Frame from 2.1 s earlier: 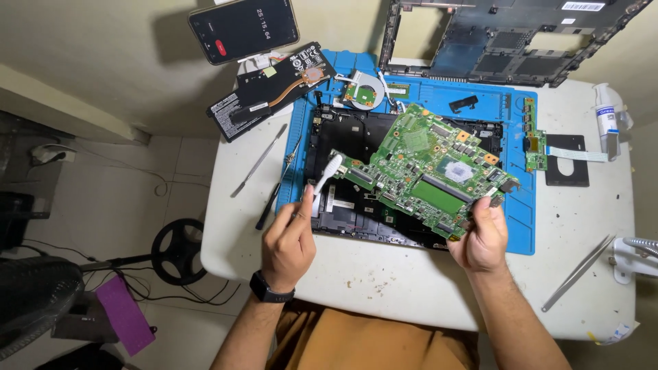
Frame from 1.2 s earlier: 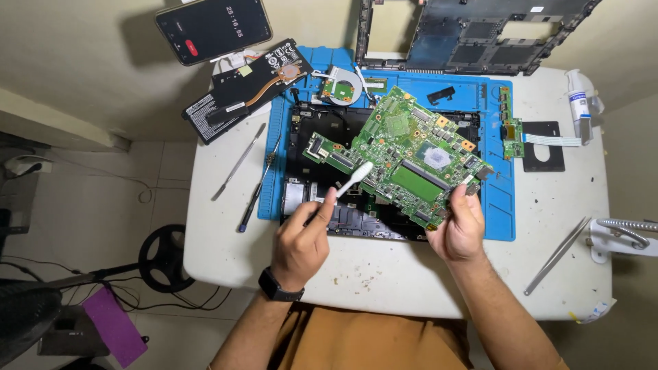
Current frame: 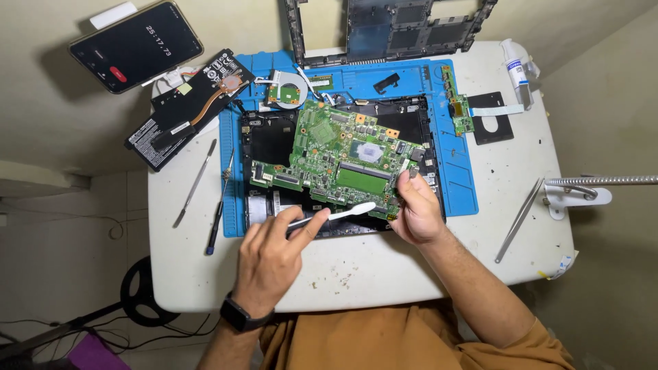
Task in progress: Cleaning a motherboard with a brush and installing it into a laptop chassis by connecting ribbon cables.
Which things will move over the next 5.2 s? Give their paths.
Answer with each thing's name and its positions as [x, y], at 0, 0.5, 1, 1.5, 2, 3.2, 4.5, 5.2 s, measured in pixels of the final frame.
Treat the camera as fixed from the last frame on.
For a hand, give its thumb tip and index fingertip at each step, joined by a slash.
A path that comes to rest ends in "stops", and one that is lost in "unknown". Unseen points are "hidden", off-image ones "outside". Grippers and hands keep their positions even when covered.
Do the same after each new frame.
green laptop motherboard: [347, 160] [334, 174] [338, 171] [349, 168] [349, 208] [367, 187] [351, 203] [352, 207]
white and black toothbrush: [332, 216] [341, 229] [331, 220] [246, 198] [250, 191] [305, 194] [290, 187] [279, 185]
left hand: [284, 227]/[322, 209] [319, 233]/[340, 223] [304, 226]/[329, 215] [216, 218]/[238, 198] [288, 217]/[293, 213] [293, 228]/[300, 197] [253, 200]/[289, 184] [246, 197]/[276, 183]
right hand: [402, 173]/[383, 170] [385, 168]/[377, 188] [391, 169]/[370, 181] [414, 170]/[409, 187] [445, 152]/[370, 164] [365, 219]/[361, 207] [365, 225]/[357, 202] [374, 231]/[361, 202]

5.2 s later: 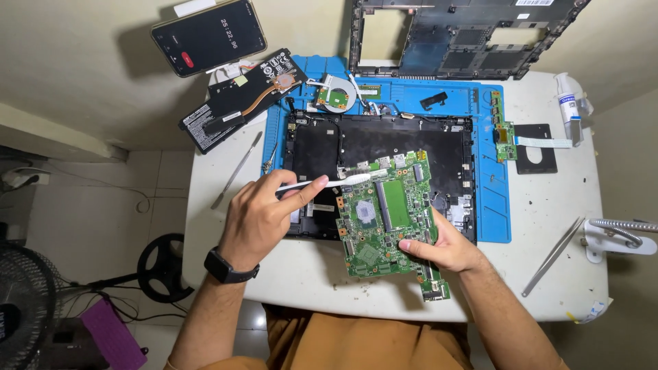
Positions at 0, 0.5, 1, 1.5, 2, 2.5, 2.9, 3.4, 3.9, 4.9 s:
green laptop motherboard: [387, 216] [383, 218] [387, 215] [391, 204] [388, 209] [389, 212] [424, 195] [372, 185] [379, 169] [461, 162]
white and black toothbrush: [325, 184] [338, 187] [344, 181] [315, 169] [313, 160] [324, 158] [276, 174] [279, 209] [318, 230] [410, 223]
left hand: [293, 190]/[323, 181] [298, 194]/[335, 187] [302, 190]/[341, 181] [276, 186]/[314, 171] [276, 181]/[312, 162] [298, 180]/[323, 159] [299, 196]/[313, 191] [337, 228]/[330, 231] [346, 228]/[339, 235] [434, 261]/[407, 190]
right hand: [405, 243]/[396, 213] [398, 245]/[387, 217] [402, 241]/[391, 210] [414, 233]/[410, 203] [408, 234]/[401, 203] [411, 239]/[405, 206] [423, 215]/[417, 193] [418, 206]/[397, 197] [349, 219]/[373, 169] [427, 195]/[514, 152]

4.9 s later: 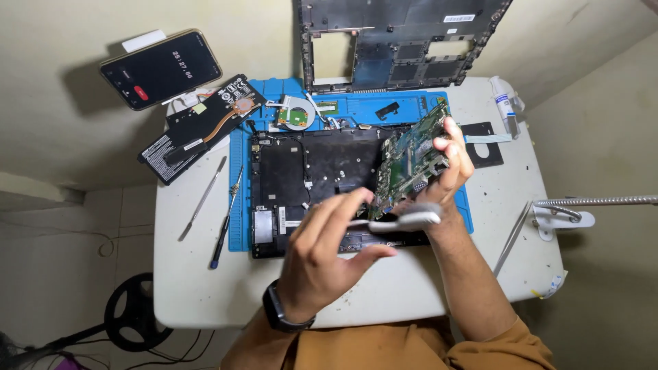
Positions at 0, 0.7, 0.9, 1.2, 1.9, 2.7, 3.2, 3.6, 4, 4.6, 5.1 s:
green laptop motherboard: [411, 161] [414, 164] [417, 166] [430, 162] [452, 165] [432, 174] [441, 187] [446, 198] [439, 203] stops
white and black toothbrush: [372, 223] [401, 198] [390, 202] [389, 221] [373, 235] [397, 240] [366, 229] [383, 249] [345, 216] [358, 238] [321, 213]
left hand: [397, 254]/[366, 193] [340, 213]/[395, 197] [341, 212]/[383, 201] [333, 223]/[380, 221] [320, 238]/[367, 234] [352, 243]/[388, 239] [347, 242]/[359, 226] [344, 258]/[378, 249] [335, 236]/[345, 221] [333, 246]/[351, 235] [311, 229]/[316, 210]
right hand: [387, 196]/[453, 148] [396, 186]/[444, 159] [395, 198]/[441, 158] [371, 200]/[467, 160] [395, 192]/[497, 163] [378, 213]/[489, 183] [400, 254]/[521, 188] [420, 274]/[529, 180] [417, 285]/[521, 193] [417, 288]/[514, 193] [432, 290]/[522, 187]

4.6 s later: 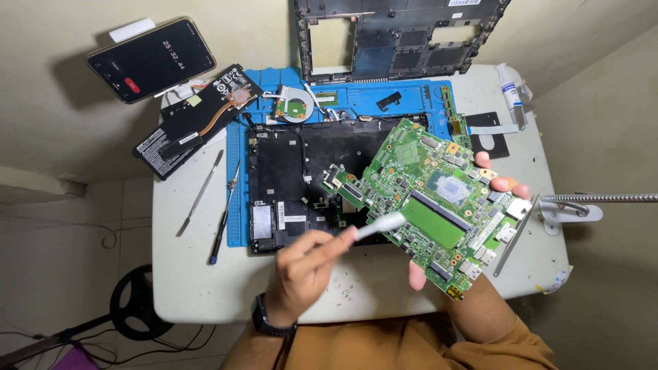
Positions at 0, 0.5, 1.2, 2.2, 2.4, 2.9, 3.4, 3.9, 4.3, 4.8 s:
green laptop motherboard: [439, 201] [443, 201] [436, 198] [448, 162] [462, 152] [467, 142] [453, 165] [418, 175] [352, 119] [384, 132]
white and black toothbrush: [356, 235] [319, 210] [349, 231] [249, 162] [307, 130] [361, 90] [365, 103] stops
left hand: [331, 243]/[350, 232] [309, 225]/[313, 206] [332, 243]/[344, 228] [234, 179]/[241, 161] [286, 143]/[297, 130] [346, 86]/[362, 83] [381, 190]/[373, 168] [362, 224]/[351, 198] [314, 178]/[297, 159] [355, 171]/[339, 153]
right hand: [417, 287]/[520, 190] [432, 289]/[529, 184] [423, 288]/[517, 181] [385, 239]/[402, 152] [409, 240]/[428, 153] [476, 262]/[499, 169] [440, 250]/[464, 137] [445, 229]/[462, 109] [484, 122]/[474, 104] [457, 145]/[457, 141]

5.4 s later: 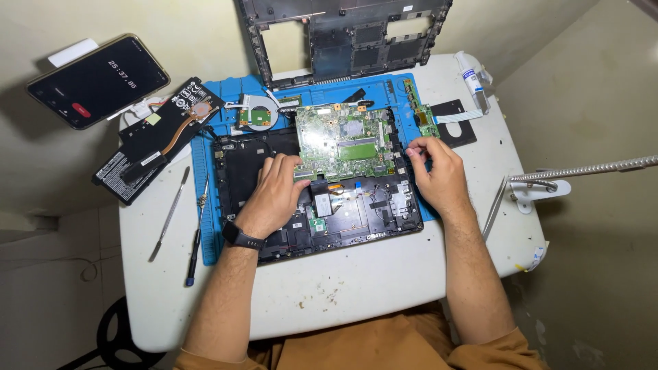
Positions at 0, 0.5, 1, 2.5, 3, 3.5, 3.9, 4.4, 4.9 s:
green laptop motherboard: [342, 141] [349, 155] stops
left hand: [307, 182]/[301, 165] [310, 195]/[308, 177] [312, 198]/[312, 178] [314, 191]/[316, 174] [308, 195]/[315, 177] [300, 201]/[302, 179] [301, 201]/[300, 183] [302, 202]/[302, 181] [309, 201]/[307, 185]
right hand: [409, 149]/[410, 148] [408, 151]/[406, 150] [413, 150]/[408, 151] [411, 158]/[409, 151] [407, 165]/[409, 154] [346, 197]/[344, 180] [331, 226]/[334, 211] [333, 239]/[336, 213] [335, 239]/[339, 207]

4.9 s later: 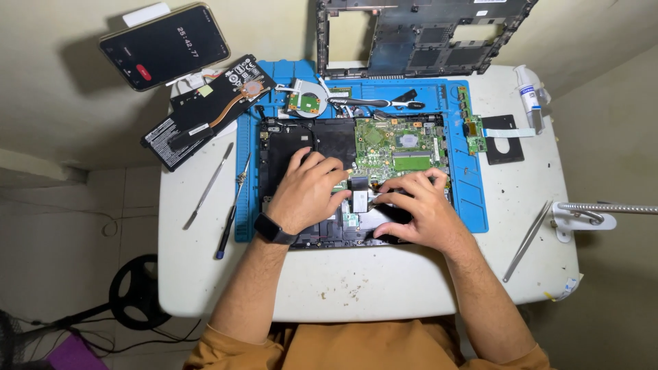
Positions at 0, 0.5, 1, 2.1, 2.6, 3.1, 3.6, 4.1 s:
left hand: [345, 194]/[345, 177] [348, 186]/[348, 178] [357, 163]/[360, 152] [382, 115]/[383, 115] stops
right hand: [369, 235]/[377, 204] [434, 164]/[428, 157] [443, 143]/[421, 130] [424, 142]/[404, 134] [421, 140]/[403, 127] stops

